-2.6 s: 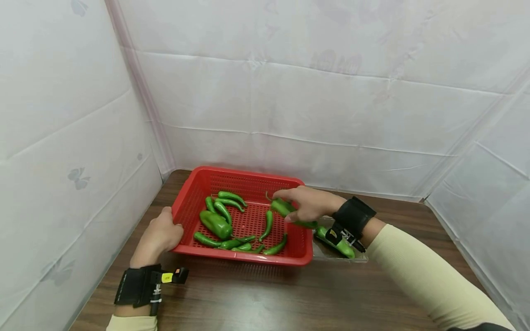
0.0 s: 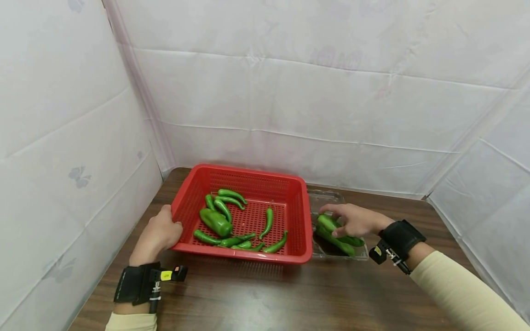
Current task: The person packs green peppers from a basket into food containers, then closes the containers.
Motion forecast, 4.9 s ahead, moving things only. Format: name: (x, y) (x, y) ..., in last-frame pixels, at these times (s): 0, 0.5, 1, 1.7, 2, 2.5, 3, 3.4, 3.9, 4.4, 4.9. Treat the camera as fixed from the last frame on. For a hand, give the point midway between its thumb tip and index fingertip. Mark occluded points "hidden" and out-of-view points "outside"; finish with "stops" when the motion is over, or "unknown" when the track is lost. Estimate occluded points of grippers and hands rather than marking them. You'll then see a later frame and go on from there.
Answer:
large long green pepper: (337, 231) (336, 233) (334, 235) (335, 238) (335, 239) (334, 240) (334, 240) (334, 241) stops
right hand: (318, 225) (318, 228) (317, 230) (319, 235) (319, 236) (320, 237) (320, 237) (320, 238) stops

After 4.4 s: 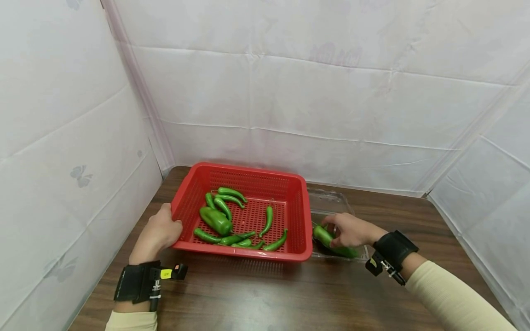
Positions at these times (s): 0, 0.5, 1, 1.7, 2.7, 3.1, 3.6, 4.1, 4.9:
right hand: (319, 238) (316, 237) (315, 238) (314, 238) (314, 238) (316, 227) (297, 207) (276, 219) (246, 236)

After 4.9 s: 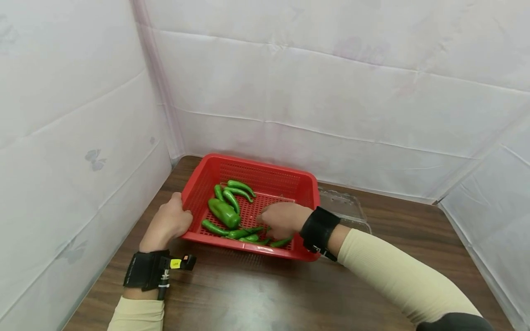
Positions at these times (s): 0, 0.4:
right hand: (254, 231) (240, 238)

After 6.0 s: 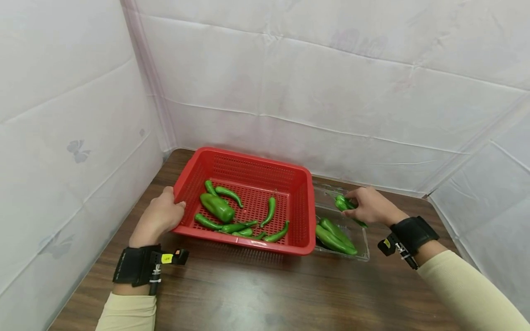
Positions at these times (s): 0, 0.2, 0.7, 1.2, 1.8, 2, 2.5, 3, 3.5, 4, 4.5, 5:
bunch of slim green peppers: (347, 206) (347, 212) (347, 219) (342, 225) stops
right hand: (339, 214) (339, 219) (340, 226) (332, 228) (331, 226) (329, 225) (328, 223) (326, 220) (325, 218) (324, 219) (323, 219) (323, 214)

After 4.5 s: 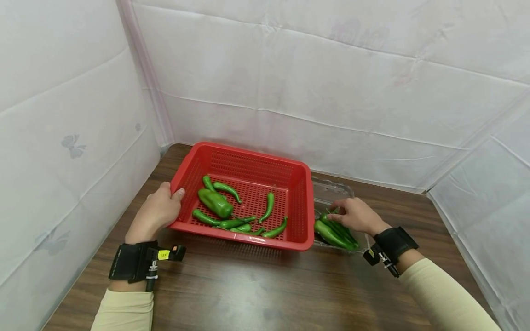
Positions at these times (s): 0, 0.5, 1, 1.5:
right hand: (322, 215) (322, 210) (306, 190) (270, 189)

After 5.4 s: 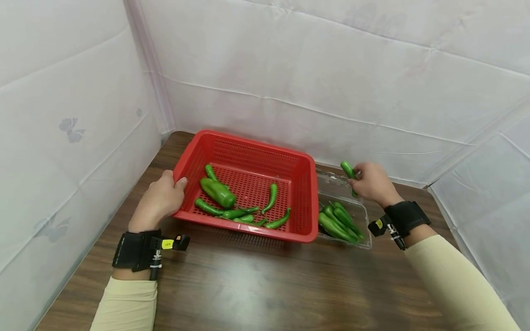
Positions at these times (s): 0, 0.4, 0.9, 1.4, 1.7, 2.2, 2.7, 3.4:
slim curved green pepper: (350, 175) (362, 202) (359, 219) (357, 223) (357, 223) (356, 222) hidden hidden
right hand: (343, 182) (356, 209) (354, 227) (357, 222) (356, 221) (339, 200) (286, 200) (277, 229)

